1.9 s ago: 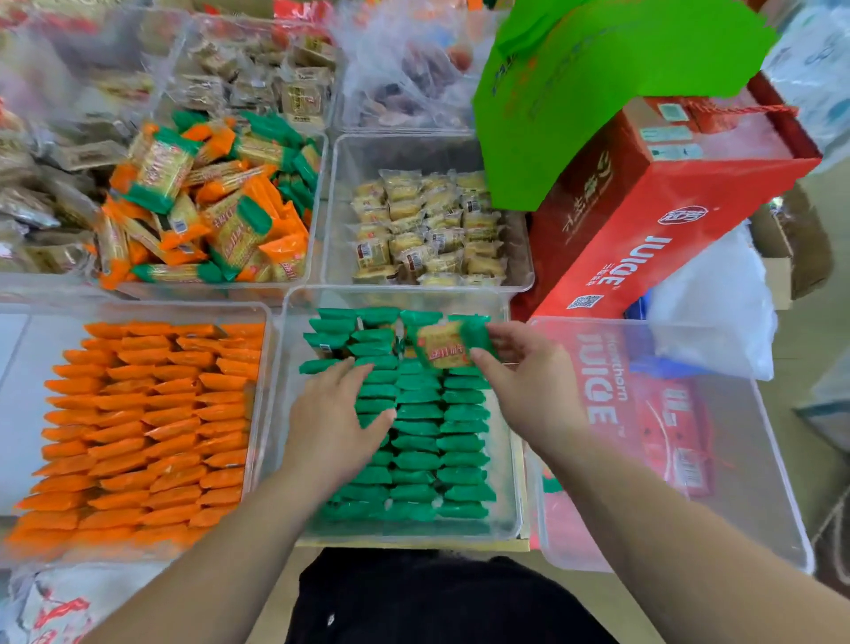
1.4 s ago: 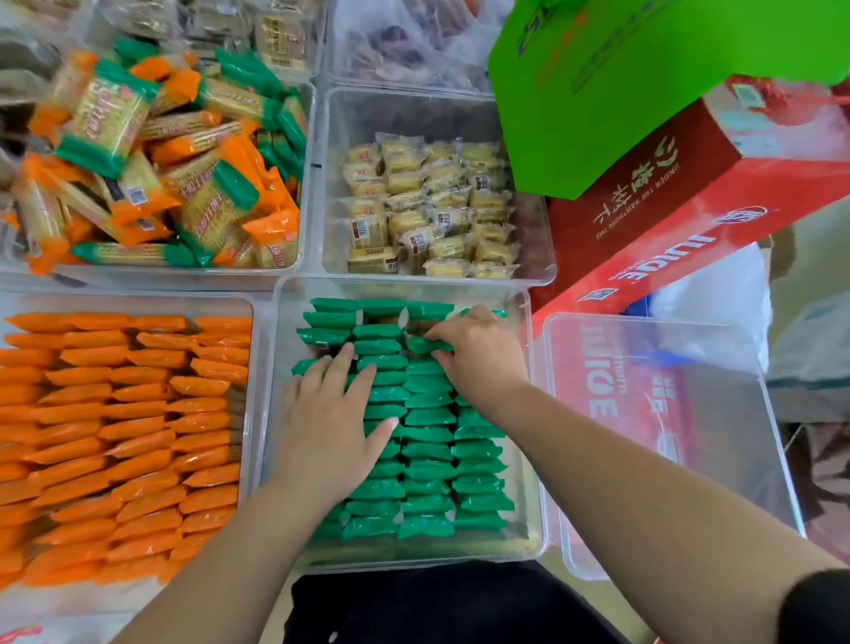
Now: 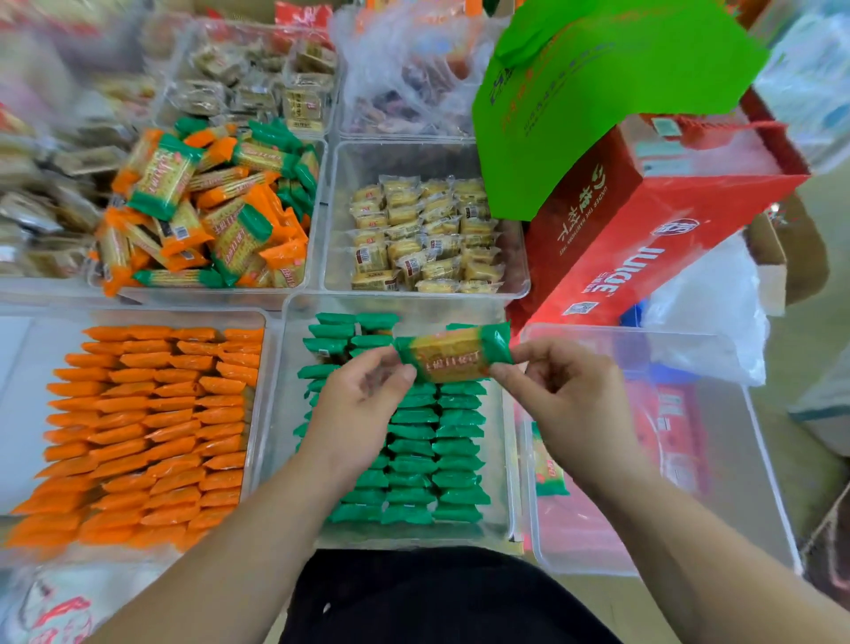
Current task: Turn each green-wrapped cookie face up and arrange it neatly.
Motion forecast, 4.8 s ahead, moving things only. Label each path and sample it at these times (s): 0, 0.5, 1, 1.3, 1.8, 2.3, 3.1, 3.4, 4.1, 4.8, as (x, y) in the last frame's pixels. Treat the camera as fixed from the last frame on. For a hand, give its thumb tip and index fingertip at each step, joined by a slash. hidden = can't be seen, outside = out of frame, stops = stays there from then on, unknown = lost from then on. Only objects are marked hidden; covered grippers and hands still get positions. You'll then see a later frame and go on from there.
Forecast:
green-wrapped cookie: (453, 355) (539, 488) (578, 587) (590, 590) (599, 574) (580, 527) (530, 502) (490, 448) (416, 329) (403, 345)
left hand: (410, 368)/(415, 355) (484, 507)/(473, 487) (510, 597)/(502, 592) (501, 587)/(512, 602) (519, 583)/(481, 530) (493, 585)/(507, 514) (464, 504)/(454, 493) (422, 464)/(436, 464) (343, 503)/(327, 449) (327, 497)/(320, 449)
right hand: (493, 370)/(505, 368) (575, 533)/(575, 487) (669, 589)/(651, 571) (713, 626)/(634, 568) (724, 600)/(687, 529) (666, 567)/(628, 529) (594, 488)/(587, 493) (547, 419)/(532, 433) (423, 338)/(419, 319) (405, 401)/(402, 365)

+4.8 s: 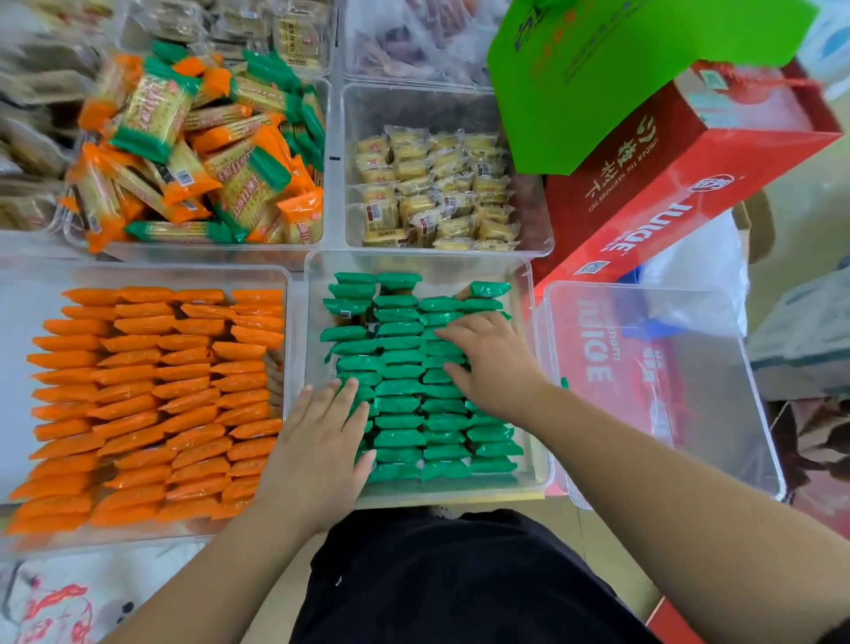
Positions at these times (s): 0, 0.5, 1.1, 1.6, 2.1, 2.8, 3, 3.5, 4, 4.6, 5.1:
green-wrapped cookie: hidden hidden hidden hidden hidden (426, 418) (405, 443) (370, 488) (384, 476) (412, 458) (394, 487)
left hand: (365, 459)/(351, 412) (342, 468)/(332, 451) (344, 467)/(335, 448) (344, 466)/(336, 449) (344, 466)/(337, 449) (344, 444)/(346, 420) (343, 453)/(355, 434) (319, 488)/(293, 483) (317, 476)/(298, 491) (310, 473)/(336, 446) (312, 476)/(318, 511)
right hand: (444, 359)/(435, 324) (408, 467)/(405, 450) (405, 454)/(400, 447) (411, 471)/(409, 457) (411, 447)/(410, 436) (467, 416)/(478, 402) (457, 446)/(457, 415) (430, 477)/(444, 458) (447, 438)/(444, 441) (489, 460)/(457, 426) (461, 453)/(495, 502)

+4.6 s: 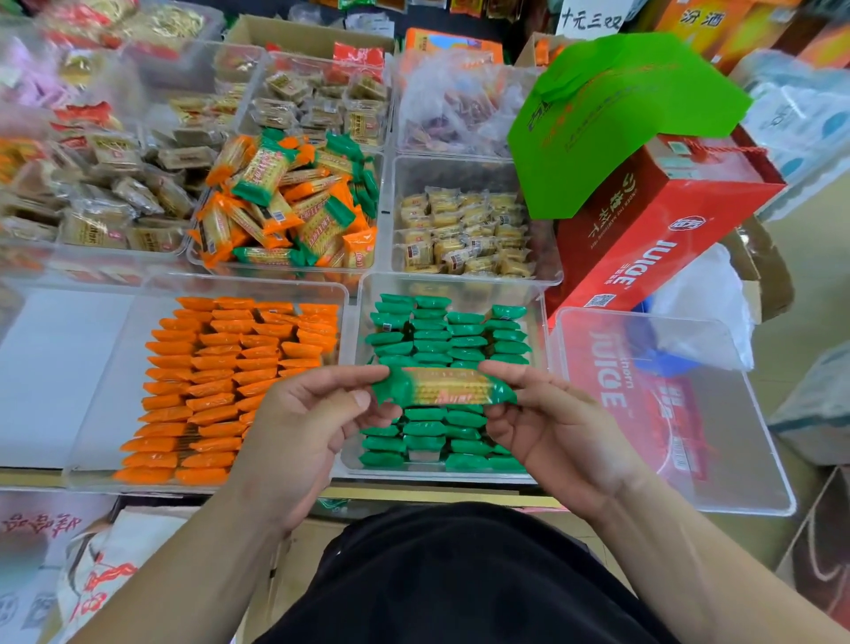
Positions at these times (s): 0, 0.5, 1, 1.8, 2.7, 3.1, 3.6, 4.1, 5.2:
green-wrapped cookie: (442, 388) (429, 411) (438, 414) (448, 451) (427, 454) (424, 460) stops
green-wrapped cookie: hidden hidden hidden hidden (396, 398) (370, 420) (372, 431) (420, 411) (441, 385)
left hand: (368, 400)/(388, 378) (367, 410)/(373, 427) (394, 424)/(398, 422) (410, 434)/(417, 423) (366, 396)/(365, 392) (340, 423)/(342, 419) (344, 436)/(343, 433) (376, 420)/(377, 394) (376, 375)/(388, 354)
right hand: (500, 403)/(476, 375) (479, 404)/(504, 430) (474, 404)/(473, 386) (466, 464)/(458, 445) (445, 452)/(436, 449) (454, 451)/(428, 454) (444, 454)/(426, 451) (452, 416)/(459, 425) (489, 396)/(484, 380)

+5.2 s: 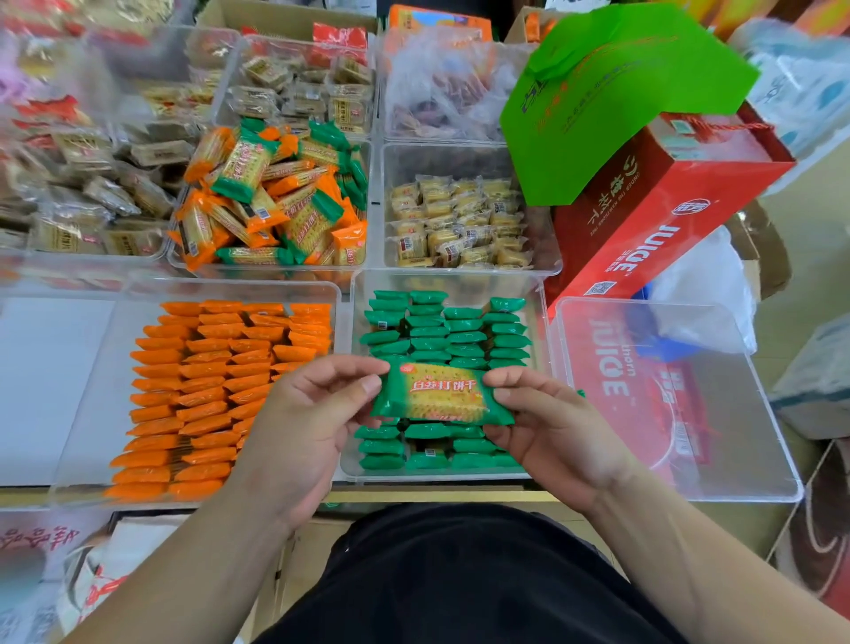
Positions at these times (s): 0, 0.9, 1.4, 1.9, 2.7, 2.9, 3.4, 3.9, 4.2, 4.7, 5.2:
green-wrapped cookie: (442, 393) (437, 405) (469, 411) (492, 432) (430, 442) (426, 440) (428, 448) hidden hidden hidden hidden
green-wrapped cookie: (426, 432) (426, 432) (426, 432) (426, 432) (382, 403) (355, 399) (354, 419) (407, 418) (425, 415) (426, 409) (432, 401)
left hand: (373, 386)/(384, 362) (380, 413)/(386, 419) (408, 425)/(424, 412) (430, 434)/(424, 413) (377, 413)/(365, 397) (347, 414)/(338, 404) (346, 434)/(340, 429) (376, 426)/(370, 407) (386, 421)/(377, 426) (389, 406)/(375, 382) (370, 400)/(376, 405)
right hand: (492, 402)/(487, 385) (495, 395)/(504, 410) (506, 384)/(497, 398) (510, 434)/(515, 415) (444, 454)/(434, 441) (438, 441)/(433, 434) (441, 452)/(422, 437) (444, 420)/(440, 428) (473, 408)/(483, 418) (475, 406)/(488, 401) (480, 400)/(493, 416)

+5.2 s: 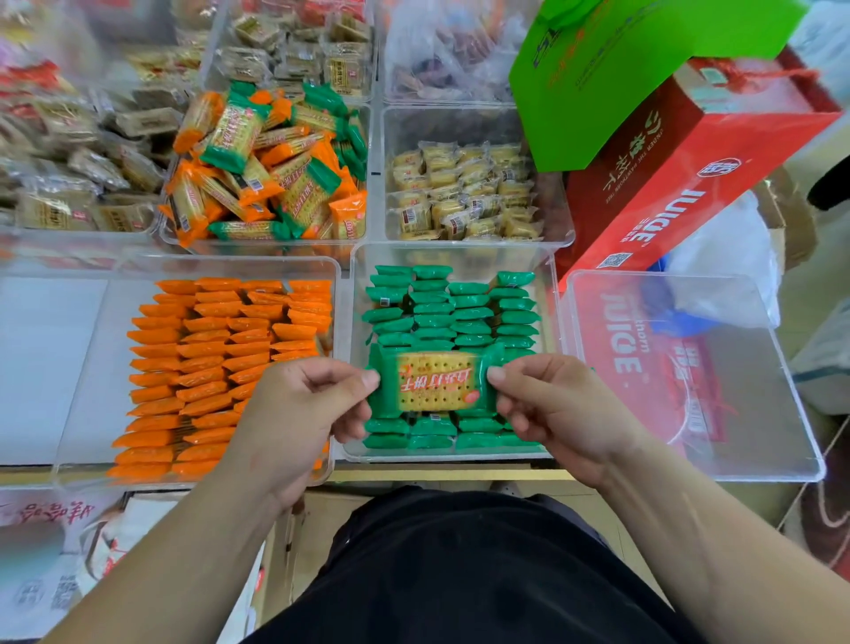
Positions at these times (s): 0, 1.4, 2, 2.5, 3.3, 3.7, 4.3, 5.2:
green-wrapped cookie: (434, 381) (461, 410) (430, 402) (430, 407) hidden hidden hidden (433, 412)
green-wrapped cookie: (429, 393) (429, 393) (391, 359) (359, 400) (458, 397) (443, 392) (441, 383) (486, 373)
left hand: (369, 381)/(375, 386) (424, 389)/(417, 382) (366, 361)/(360, 365) (332, 408)/(328, 410) (414, 407)/(407, 413) (402, 408)/(380, 403) (374, 374)/(380, 393) (406, 377)/(414, 351)
right hand: (486, 380)/(499, 397) (482, 424)/(474, 402) (457, 420)/(443, 419) (447, 412)/(428, 399) (500, 400)/(509, 399) (512, 386)/(516, 353) (500, 386)/(503, 405) (506, 369)/(523, 340)

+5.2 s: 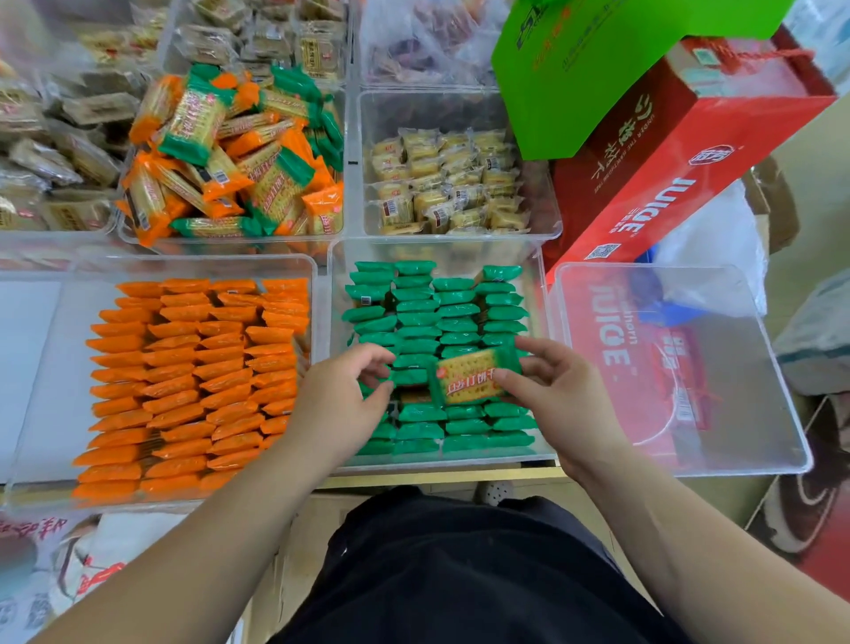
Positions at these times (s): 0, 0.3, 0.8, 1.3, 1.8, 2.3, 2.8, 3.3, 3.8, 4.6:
green-wrapped cookie: (473, 376) (465, 388) (434, 389) (418, 395) (418, 394) hidden hidden hidden (418, 409) (418, 409)
green-wrapped cookie: (410, 377) (410, 377) (410, 363) (361, 348) (345, 402) (416, 376) (447, 389) (434, 391) (420, 384) (443, 373)
left hand: (389, 383)/(396, 355) (411, 386)/(405, 362) (397, 375)/(390, 374) (337, 355)/(325, 357) (314, 410)/(300, 412) (375, 385)/(361, 366) (379, 399)/(380, 390) (362, 406)/(358, 373) (345, 389)/(360, 380) (380, 397)/(397, 382)
right hand: (494, 372)/(511, 341) (481, 400)/(486, 375) (459, 407)/(454, 388) (430, 409)/(425, 403) (423, 393)/(417, 388) (477, 387)/(470, 372) (501, 383)/(474, 382) (495, 382)/(508, 391) (481, 399)/(469, 396) (501, 344)/(481, 357)

